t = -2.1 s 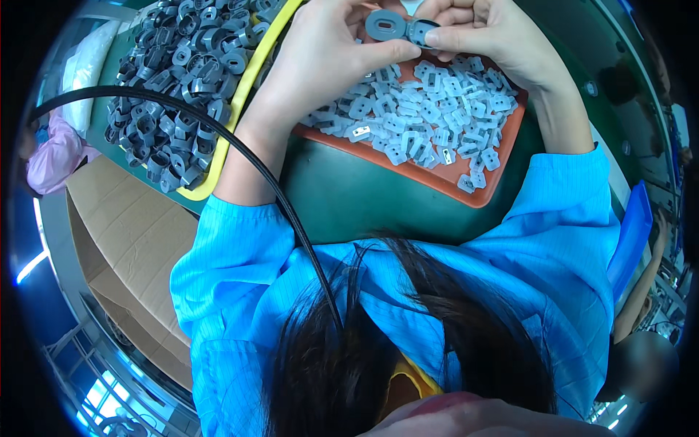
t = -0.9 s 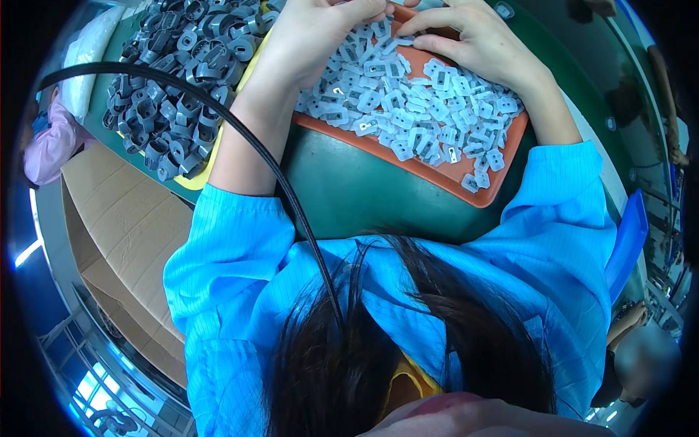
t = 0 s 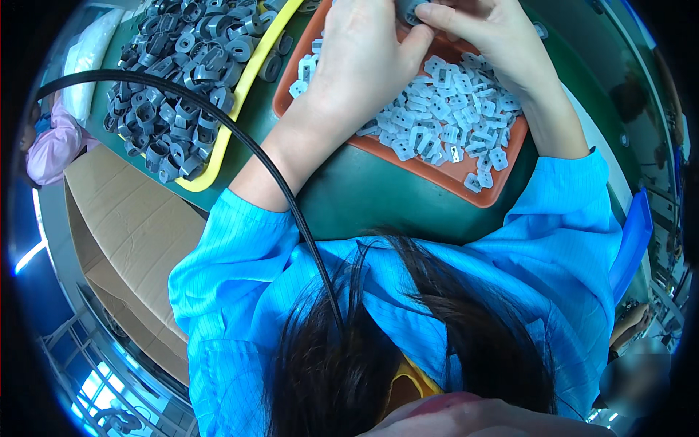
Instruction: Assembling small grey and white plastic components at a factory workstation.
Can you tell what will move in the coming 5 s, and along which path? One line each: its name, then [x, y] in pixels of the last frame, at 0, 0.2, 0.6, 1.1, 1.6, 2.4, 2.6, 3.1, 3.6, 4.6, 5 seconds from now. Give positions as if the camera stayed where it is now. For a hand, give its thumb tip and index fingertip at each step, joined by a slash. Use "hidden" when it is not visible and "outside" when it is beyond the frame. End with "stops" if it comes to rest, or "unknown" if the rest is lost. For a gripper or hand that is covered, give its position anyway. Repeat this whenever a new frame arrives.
grey plastic housing: [410, 11] [429, 24] [434, 42] outside hidden hidden hidden hidden hidden hidden hidden
grey plastic housing: hidden hidden hidden hidden hidden hidden hidden hidden outside [435, 27] outside
grey plastic housing: hidden hidden hidden hidden hidden [367, 0] [364, 0] [357, 1] outside [399, 18] outside
left hand: [419, 21]/outside [429, 39]/[441, 2] [432, 65]/[456, 30] outside outside outside outside outside [403, 4]/outside [423, 44]/[431, 14] [415, 8]/outside
right hand: [415, 10]/[415, 2] [434, 19]/[431, 15] [440, 48]/[434, 40] outside [447, 14]/[443, 3] [426, 41]/[411, 24] [414, 38]/[407, 22] [414, 39]/[406, 22] outside [432, 35]/[425, 26] outside

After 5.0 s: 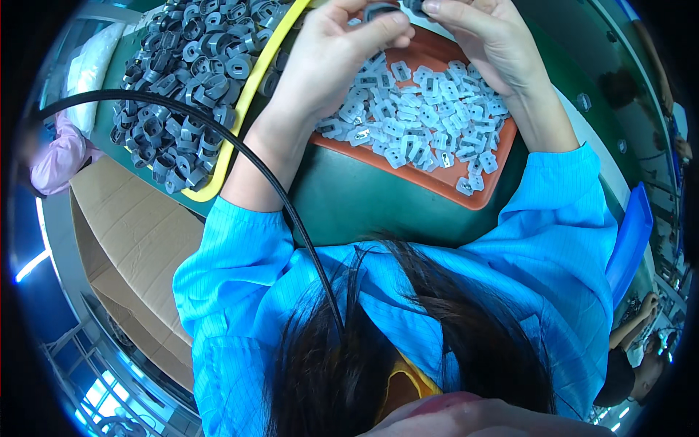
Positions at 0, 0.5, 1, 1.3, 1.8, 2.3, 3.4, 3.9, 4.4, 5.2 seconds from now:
grey plastic housing: [380, 12] [380, 14] [379, 15] [379, 16] [400, 20] [416, 46] hidden hidden hidden hidden
grey plastic housing: hidden hidden hidden hidden hidden hidden hidden hidden [402, 23] [424, 32]
small white plastic insert: [401, 71] [401, 71] [398, 68] [400, 30] [400, 21] [415, 46] hidden hidden hidden hidden
small white plastic insert: hidden hidden hidden hidden hidden hidden hidden [396, 36] [403, 22] hidden
left hand: [398, 22]/[401, 1] outside [383, 23]/outside [388, 36]/[377, 1] [406, 41]/[400, 7] [404, 67]/[426, 31] outside [373, 17]/outside [396, 38]/[393, 4] [408, 47]/[400, 5]
right hand: [421, 6]/outside [488, 4]/outside [400, 77]/[402, 64] [405, 31]/[405, 30] [409, 8]/[410, 3] [421, 52]/[411, 41] [407, 27]/[397, 17] [404, 37]/[401, 30] [408, 18]/[417, 14] [417, 45]/[409, 32]

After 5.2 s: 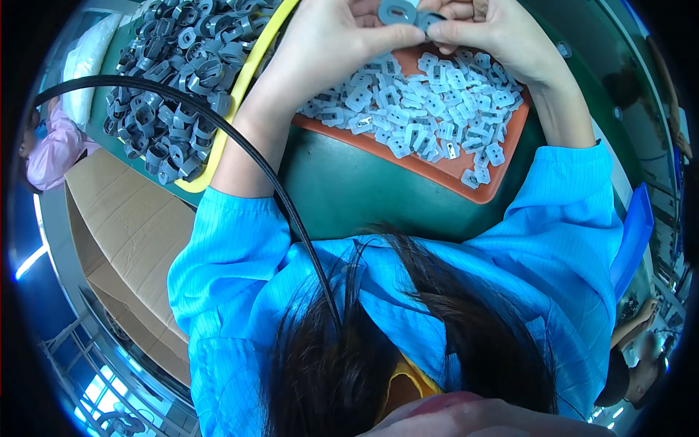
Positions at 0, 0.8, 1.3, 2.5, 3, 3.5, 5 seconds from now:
grey plastic housing: [396, 12] hidden hidden [409, 13] [431, 22] hidden hidden
left hand: [414, 35]/outside outside [375, 4]/outside [426, 26]/outside [371, 3]/outside outside [414, 24]/outside
right hand: [423, 33]/[414, 21] outside [394, 48]/[378, 39] [414, 12]/[406, 9] [434, 33]/[421, 25] [459, 2]/outside [424, 14]/[420, 13]

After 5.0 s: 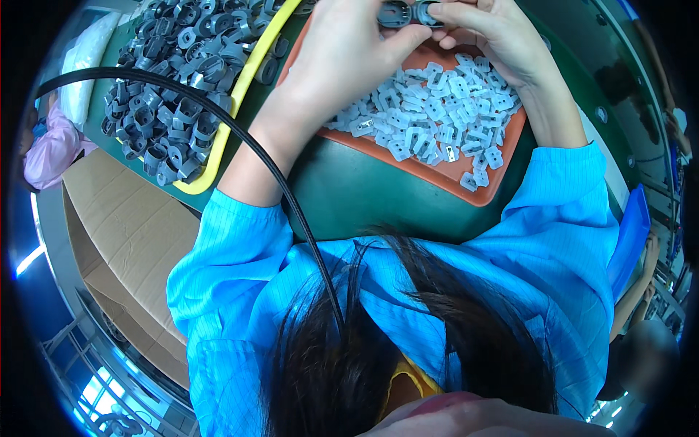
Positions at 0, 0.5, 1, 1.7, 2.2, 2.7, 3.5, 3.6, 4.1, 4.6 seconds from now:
grey plastic housing: [393, 14] hidden hidden hidden [407, 6] [419, 13] [428, 40] [421, 38] outside hidden
small white plastic insert: hidden hidden hidden [421, 69] [408, 3] [417, 17] [429, 40] [423, 38] outside hidden
left hand: [417, 25]/outside outside outside [386, 19]/outside [409, 23]/outside [421, 32]/outside [422, 68]/[447, 26] [419, 67]/[446, 25] outside outside
right hand: [427, 15]/[423, 14] [415, 33]/[407, 14] outside [428, 71]/[419, 61] outside [420, 7]/[411, 1] [436, 48]/[422, 38] [432, 47]/[413, 34] outside [460, 13]/[463, 11]

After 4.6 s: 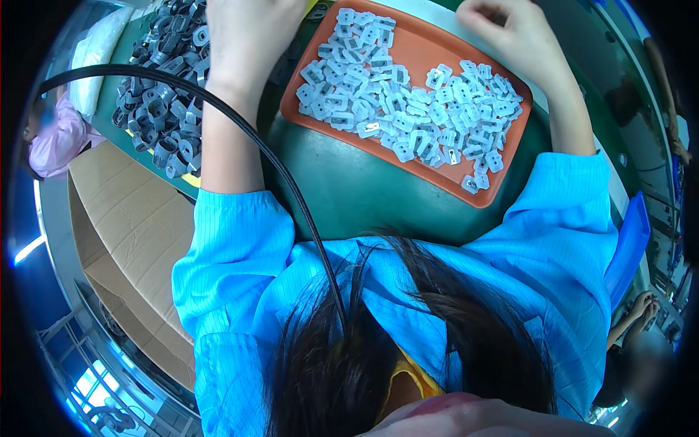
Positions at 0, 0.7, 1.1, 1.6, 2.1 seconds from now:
bunch of grey plastic housings: hidden [399, 17] [413, 17] [412, 24] [420, 32]
left hand: outside [413, 40]/outside [420, 39]/[415, 5] [419, 48]/[405, 5] [420, 58]/[417, 13]
right hand: [466, 22]/[469, 20] [438, 16]/[431, 15] [431, 6]/[427, 4] [429, 22]/[441, 21] [436, 31]/[440, 32]

